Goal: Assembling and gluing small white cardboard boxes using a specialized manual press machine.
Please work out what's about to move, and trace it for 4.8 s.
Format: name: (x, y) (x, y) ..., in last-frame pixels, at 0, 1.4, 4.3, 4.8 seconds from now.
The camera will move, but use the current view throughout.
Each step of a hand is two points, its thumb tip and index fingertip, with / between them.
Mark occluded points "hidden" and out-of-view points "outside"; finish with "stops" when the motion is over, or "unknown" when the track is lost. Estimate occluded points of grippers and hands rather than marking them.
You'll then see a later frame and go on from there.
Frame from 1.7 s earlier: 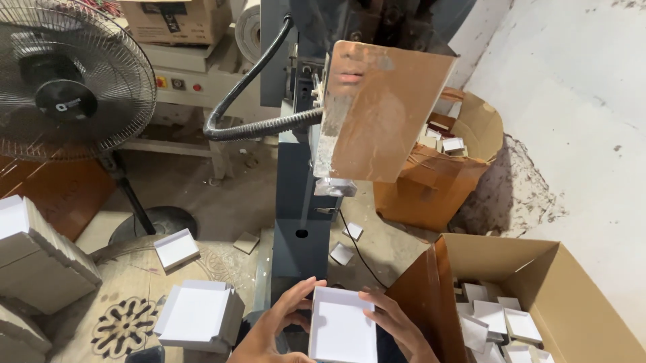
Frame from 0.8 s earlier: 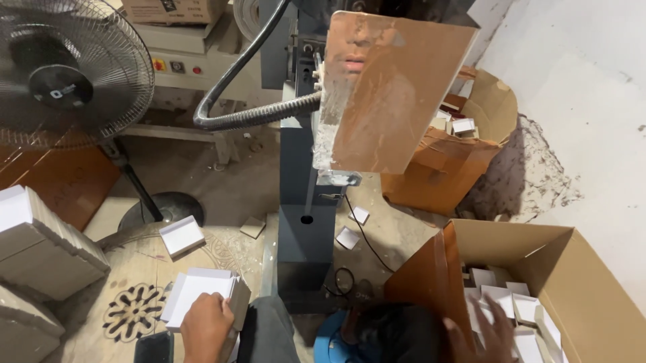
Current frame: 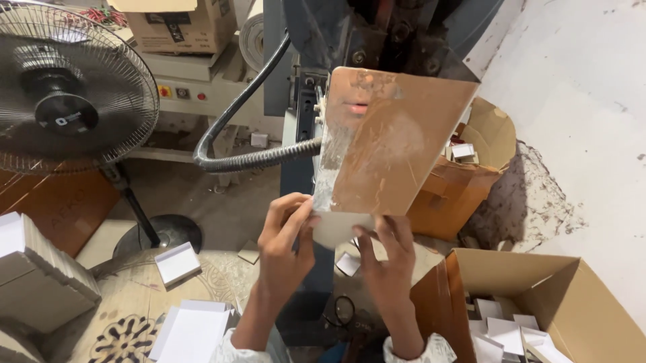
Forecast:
small white and grey cardboard box blank: (341, 228) (353, 237) hidden hidden
left hand: (312, 220)/(311, 205) (320, 231)/(328, 217) (301, 303)/(300, 295) unknown

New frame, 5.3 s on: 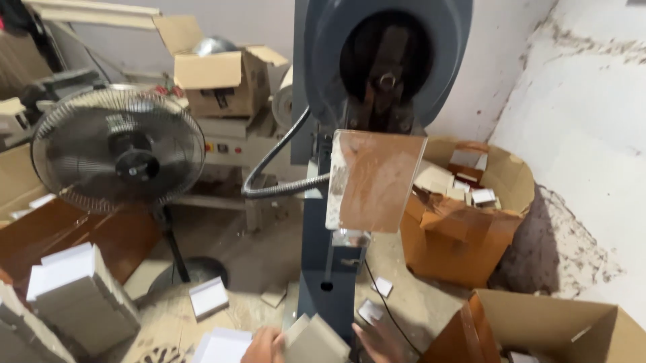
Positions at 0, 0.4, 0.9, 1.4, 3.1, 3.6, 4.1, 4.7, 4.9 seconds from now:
small white and grey cardboard box blank: (315, 343) (337, 263) (335, 239) (337, 241) (323, 324) hidden hidden hidden hidden
small white and grey cardboard box blank: (223, 347) (223, 347) (223, 347) (223, 347) (223, 347) (280, 330) (337, 313) (333, 233) (336, 231)
left hand: (279, 333)/(277, 332) (320, 270)/(316, 246) (314, 241)/(321, 226) (316, 242)/(316, 228) (319, 254)/(312, 245) unknown
right hand: (348, 355)/(349, 323) (355, 283)/(370, 255) (360, 249)/(366, 231) (358, 252)/(369, 235) (370, 260)/(385, 241) unknown

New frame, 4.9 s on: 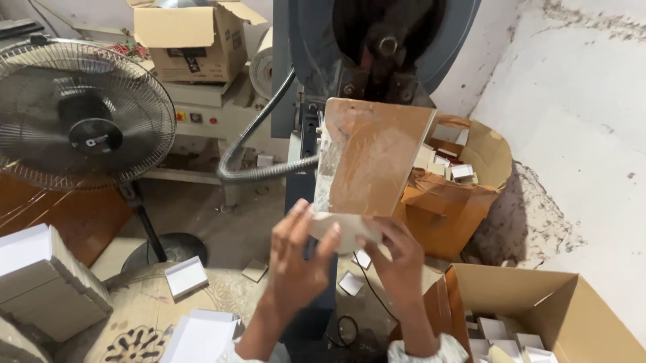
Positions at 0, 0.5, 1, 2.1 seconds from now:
small white and grey cardboard box blank: (341, 231) (335, 230) (338, 241) (338, 244)
left hand: (323, 236)/(332, 223) (309, 230)/(313, 210) (310, 230)/(314, 214) (314, 237)/(312, 213)

